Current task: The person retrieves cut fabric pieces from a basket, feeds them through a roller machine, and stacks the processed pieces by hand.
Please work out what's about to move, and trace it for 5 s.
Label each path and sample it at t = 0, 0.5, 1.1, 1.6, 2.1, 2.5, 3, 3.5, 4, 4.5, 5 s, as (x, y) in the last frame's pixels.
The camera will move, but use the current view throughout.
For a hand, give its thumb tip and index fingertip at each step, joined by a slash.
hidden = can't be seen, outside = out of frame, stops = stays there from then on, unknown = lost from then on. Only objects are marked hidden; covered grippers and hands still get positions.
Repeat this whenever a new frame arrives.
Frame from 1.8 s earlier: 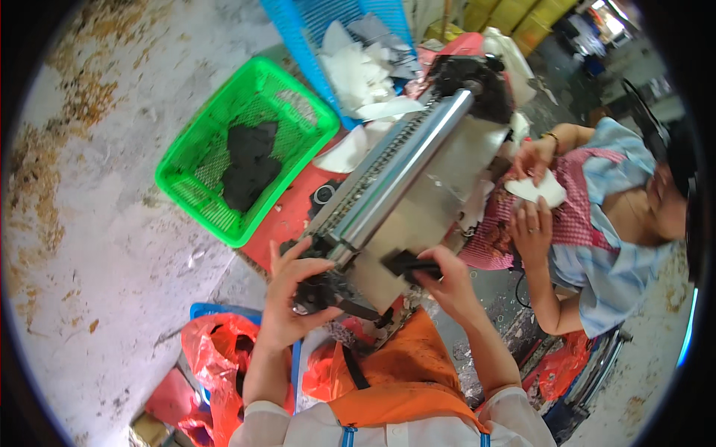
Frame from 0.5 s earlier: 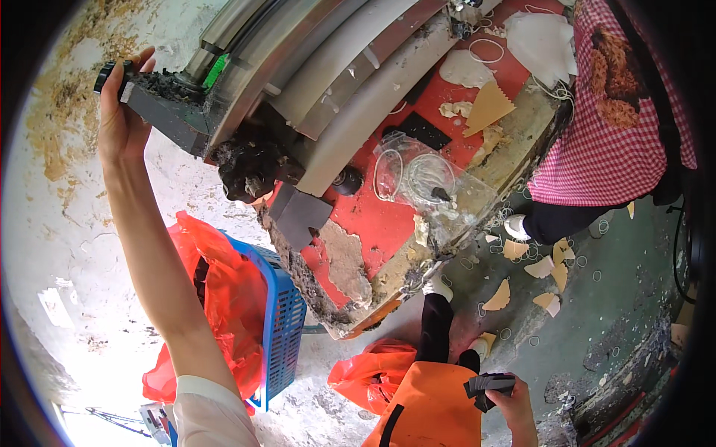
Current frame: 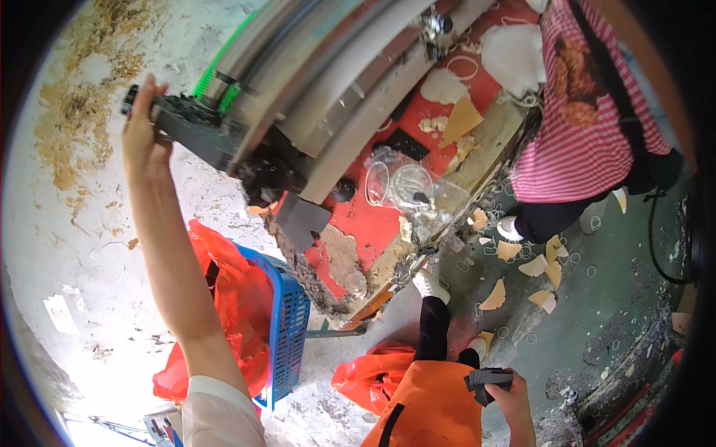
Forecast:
black star-shaped adjustment knob: (132, 102) (163, 109) (165, 109) (157, 113) (145, 105) (142, 111) stops
thin stack of black fabric pieces: (487, 383) (478, 386) (296, 81) (321, 84) (330, 83) (303, 69) (304, 80) (314, 83) (317, 78) (310, 79) (302, 47)
few black fabric pieces: hidden hidden hidden hidden hidden (249, 47) (244, 40) (250, 41) (221, 26) (132, 21) (210, 37)
left hand: (149, 84)/(154, 80) (183, 97)/(183, 93) (205, 128)/(198, 101) (197, 130)/(193, 104) (176, 133)/(182, 96) (284, 66)/(309, 64) (279, 64)/(297, 62) (282, 64)/(301, 59) (251, 62)/(259, 41) (173, 59)/(163, 46) (246, 66)/(266, 55)
right hand: (485, 385)/(490, 379) (475, 394)/(488, 368) (301, 83)/(312, 57) (349, 84)/(323, 59) (355, 88)/(327, 60) (320, 65)/(307, 44) (328, 71)/(307, 55) (337, 81)/(314, 60) (343, 75)/(321, 56) (336, 75)/(315, 55) (320, 46)/(302, 30)

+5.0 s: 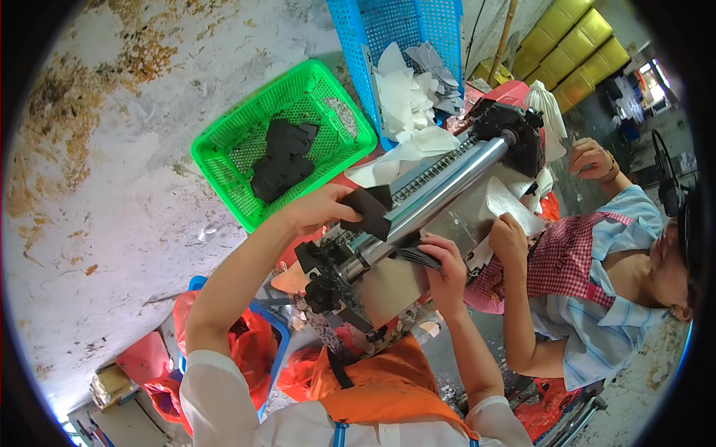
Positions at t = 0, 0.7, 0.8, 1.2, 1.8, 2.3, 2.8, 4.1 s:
thin stack of black fabric pieces: (416, 255) (413, 280) (417, 281) (416, 281) (413, 260) (414, 278) (411, 287) hidden
few black fabric pieces: (367, 211) (281, 153) (281, 153) (281, 153) (281, 153) (281, 153) (281, 153) hidden
few black fabric pieces: hidden hidden hidden hidden hidden (374, 223) (376, 230) (329, 166)
left hand: (358, 221)/(369, 209) (320, 320)/(317, 319) (354, 348)/(356, 338) (384, 347)/(390, 331) (344, 217)/(355, 201) (373, 228)/(379, 223) (374, 227)/(385, 219) (306, 194)/(320, 188)
right hand: (427, 265)/(425, 250) (430, 284)/(424, 267) (431, 284)/(425, 266) (432, 284)/(428, 267) (425, 268)/(421, 255) (430, 288)/(424, 269) (426, 290)/(420, 274) (453, 299)/(452, 293)

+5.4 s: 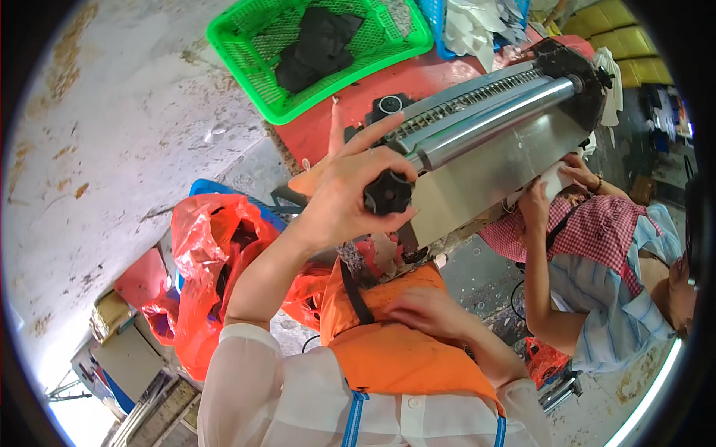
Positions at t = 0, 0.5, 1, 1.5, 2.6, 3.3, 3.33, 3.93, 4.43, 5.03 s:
black star-shaped adjustment knob: (387, 192) (383, 188) (380, 191) (380, 191) (380, 191) (383, 200) (386, 199) (394, 207) (394, 207) (380, 205)
thick stack of black fabric pieces: hidden hidden (358, 203) (344, 215) (491, 243) (461, 199) (463, 199) (468, 197) stops
left hand: (403, 211)/(406, 182) (403, 205)/(402, 156) (417, 246)/(422, 237) (414, 247)/(417, 244) (422, 264)/(426, 255) (396, 199)/(387, 171) (398, 200)/(385, 167) (418, 267)/(423, 248) (407, 272)/(412, 248) (405, 199)/(388, 183)
right hand: (395, 318)/(391, 311) (352, 223)/(344, 206) (352, 227)/(342, 209) (348, 235)/(340, 225) (478, 259)/(484, 234) (471, 214)/(476, 183) (471, 214)/(478, 182) (472, 214)/(482, 183) (474, 212)/(482, 182) (476, 216)/(486, 187)

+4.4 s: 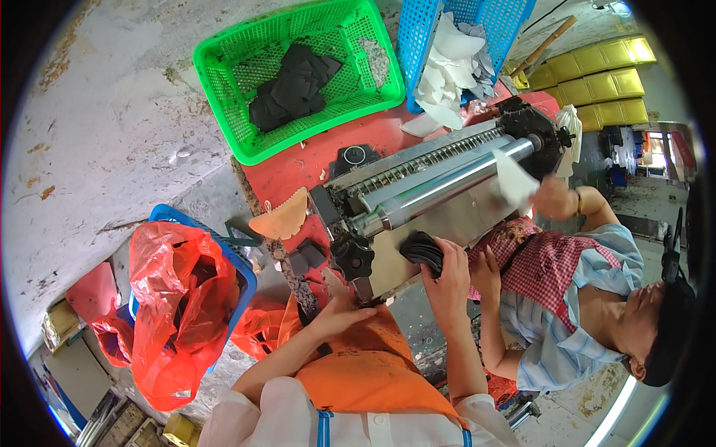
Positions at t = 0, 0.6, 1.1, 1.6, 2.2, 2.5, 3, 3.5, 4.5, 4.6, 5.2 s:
black star-shaped adjustment knob: (355, 259) (349, 264) (339, 263) (360, 261) stops
thick stack of black fabric pieces: (422, 251) (426, 254) (419, 254) (424, 255) (444, 248) (430, 249) (429, 250) (450, 242) (454, 242) (458, 247) (430, 252)
few black fabric pieces: hidden hidden hidden hidden (445, 179) (485, 181) (512, 202) (450, 151) (448, 141) (448, 146) (329, 67)
left hand: (362, 315)/(367, 293) (370, 258)/(359, 247) (360, 266)/(352, 247) (366, 190)/(373, 161) (414, 173)/(416, 170) (403, 189)/(421, 175) (401, 193)/(415, 182) (413, 153)/(412, 148) (414, 146)/(416, 131) (416, 141)/(417, 125) (335, 98)/(320, 70)
right hand: (428, 266)/(438, 240) (429, 269)/(441, 246) (424, 270)/(435, 249) (433, 268)/(438, 251) (446, 254)/(460, 237) (437, 262)/(445, 238) (439, 257)/(443, 238) (439, 251)/(450, 233) (443, 245)/(453, 230) (444, 249)/(455, 234) (437, 262)/(443, 238)

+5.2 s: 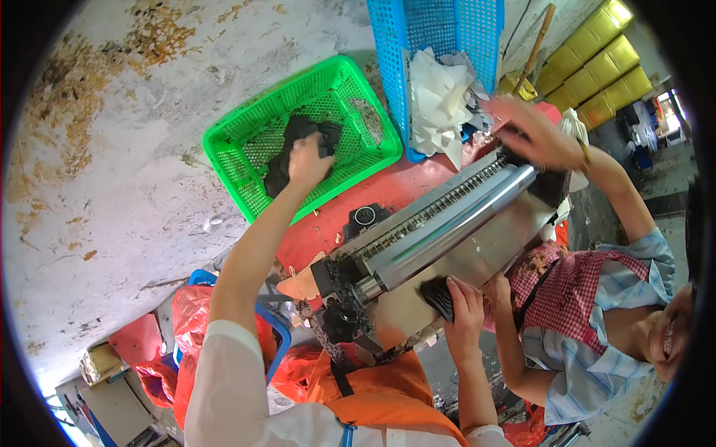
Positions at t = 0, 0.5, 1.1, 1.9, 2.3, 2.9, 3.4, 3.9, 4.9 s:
thick stack of black fabric pieces: (439, 297) (437, 289) (438, 299) (438, 299) (435, 300) (441, 295) (432, 289) (452, 279) (271, 220)
few black fabric pieces: hidden (405, 222) (408, 233) (386, 207) (324, 145) (324, 145) (324, 145) (324, 145) hidden
few black fabric pieces: hidden hidden hidden hidden hidden (398, 238) (404, 232) (411, 242) (314, 150)
left hand: (333, 161)/(315, 137) (406, 223)/(409, 213) (402, 227)/(409, 217) (381, 204)/(387, 192) (378, 199)/(374, 177) (406, 241)/(411, 230) (407, 232)/(411, 225) (411, 229)/(416, 219) (264, 219)/(268, 206)
right hand: (448, 305)/(448, 282) (444, 293)/(442, 277) (442, 306)/(446, 292) (443, 304)/(449, 290) (440, 307)/(446, 291) (439, 308)/(449, 292) (443, 291)/(445, 277) (449, 287)/(461, 277) (419, 214)/(420, 207)

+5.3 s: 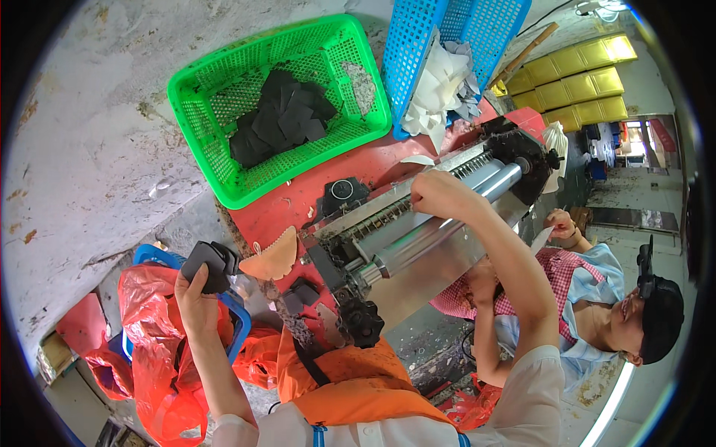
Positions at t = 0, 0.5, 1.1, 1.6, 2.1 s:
thick stack of black fabric pieces: (210, 266) (214, 270) (212, 281) (214, 282) (221, 283)
left hand: (200, 267)/(198, 254) (204, 271)/(203, 260) (205, 286)/(202, 274) (205, 286)/(203, 274) (210, 284)/(209, 275)
right hand: (417, 208)/(418, 203) (416, 196)/(415, 192) (400, 214)/(399, 209) (437, 187)/(439, 184) (423, 199)/(425, 195)

